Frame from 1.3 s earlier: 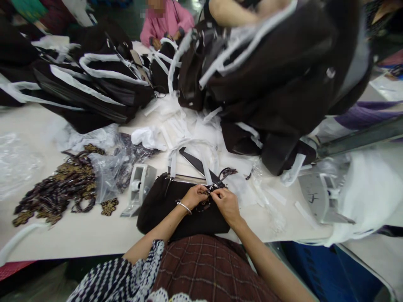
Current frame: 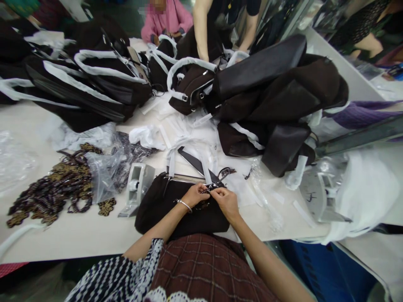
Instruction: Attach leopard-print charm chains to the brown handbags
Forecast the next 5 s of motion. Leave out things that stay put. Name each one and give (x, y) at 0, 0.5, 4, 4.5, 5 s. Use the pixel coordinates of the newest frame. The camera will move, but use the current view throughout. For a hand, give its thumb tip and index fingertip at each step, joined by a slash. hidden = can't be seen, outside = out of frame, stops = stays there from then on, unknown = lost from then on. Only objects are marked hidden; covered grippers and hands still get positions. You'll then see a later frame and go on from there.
leopard-print charm chain: (205, 197) (205, 197) hidden (214, 195) (214, 200)
left hand: (210, 196)/(206, 192) (205, 192)/(208, 190) (342, 46)/(332, 59) (316, 59)/(327, 58) (211, 193)/(209, 192)

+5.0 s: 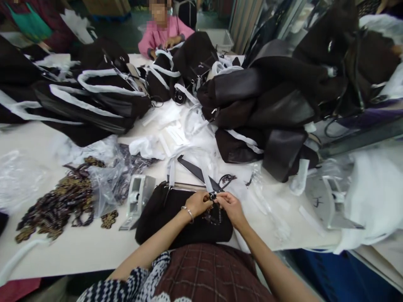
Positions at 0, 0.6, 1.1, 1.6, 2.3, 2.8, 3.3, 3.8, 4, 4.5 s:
left hand: (212, 202)/(210, 201) (209, 201)/(210, 203) (210, 201)/(210, 203) (208, 199)/(209, 205) (206, 199)/(209, 200) (204, 194)/(205, 196) (205, 195)/(209, 195) (208, 193)/(211, 191) (208, 193)/(211, 188) (212, 193)/(214, 190)
right hand: (218, 197)/(217, 196) (213, 203)/(212, 205) (216, 203)/(214, 206) (213, 202)/(212, 206) (215, 204)/(211, 201) (216, 199)/(216, 196) (217, 194)/(217, 194) (216, 196)/(211, 190) (217, 197)/(212, 189) (217, 195)/(212, 185)

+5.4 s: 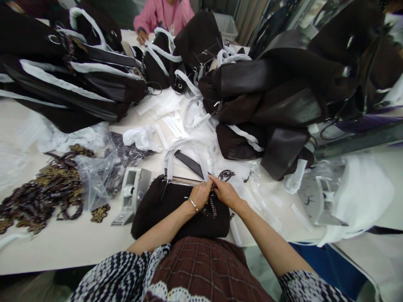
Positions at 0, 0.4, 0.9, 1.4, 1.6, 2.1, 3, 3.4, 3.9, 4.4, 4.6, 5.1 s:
left hand: (208, 188)/(211, 182) (209, 188)/(211, 183) (208, 188)/(208, 191) (207, 193)/(206, 193) (206, 190)/(205, 192) (209, 189)/(208, 190) (213, 190)/(213, 193) (210, 187)/(210, 192) (211, 192)/(213, 192) (215, 191)/(218, 191) (216, 192)/(216, 194) (217, 192)/(218, 195)
right hand: (216, 189)/(209, 176) (215, 189)/(209, 177) (217, 190)/(213, 181) (219, 193)/(216, 187) (220, 193)/(216, 189) (216, 190)/(213, 190) (220, 190)/(217, 191) (216, 199)/(216, 197) (215, 196)/(212, 192) (219, 192)/(217, 194) (219, 192)/(217, 194) (227, 197)/(227, 200)

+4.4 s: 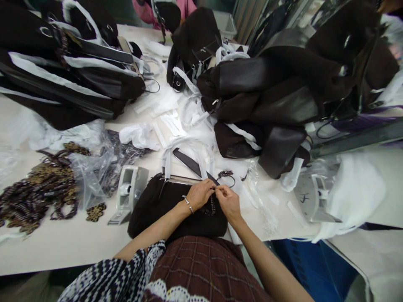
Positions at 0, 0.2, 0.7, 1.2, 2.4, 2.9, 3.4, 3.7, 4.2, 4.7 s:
left hand: (213, 189)/(216, 189) (214, 190)/(214, 192) (215, 190)/(216, 193) (210, 181)/(208, 186) (210, 185)/(210, 189) (209, 186)/(208, 189) (170, 158)/(172, 154) (117, 104)/(126, 105) (53, 4)/(66, 11) (151, 64)/(148, 73)
right hand: (217, 190)/(215, 192) (216, 190)/(215, 192) (225, 195)/(225, 198) (216, 184)/(217, 179) (213, 185)/(212, 184) unknown

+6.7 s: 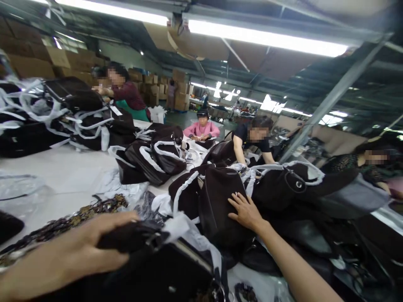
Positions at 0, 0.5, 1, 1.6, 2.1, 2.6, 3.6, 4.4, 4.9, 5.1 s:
brown handbag with wrapped handles: (195, 151) (191, 122) (206, 154) stops
brown handbag with wrapped handles: hidden (221, 153) (212, 167) (207, 159) (199, 155) (217, 253) outside (203, 275) (211, 284) (210, 283)
right hand: (231, 214)/(229, 199) (231, 217)/(226, 200) (232, 215)/(227, 202) (231, 220)/(223, 204) (220, 227)/(216, 212) (241, 276)/(236, 266) outside/(262, 285) (237, 246)/(240, 235) outside outside

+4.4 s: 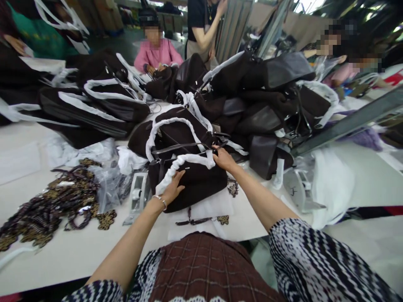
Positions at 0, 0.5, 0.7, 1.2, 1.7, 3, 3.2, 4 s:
left hand: (184, 185)/(185, 171) (194, 181)/(205, 172) (193, 142)/(193, 132) (187, 219)/(196, 206) (174, 119)/(178, 125) (194, 220)/(196, 212) (196, 215)/(195, 215) (199, 224)/(201, 207)
right hand: (209, 154)/(211, 146) (220, 229)/(217, 229) (212, 231)/(207, 227) (211, 220)/(209, 217) (224, 221)/(212, 214) (262, 199)/(261, 196) (234, 223)/(232, 223) (209, 213)/(206, 213)

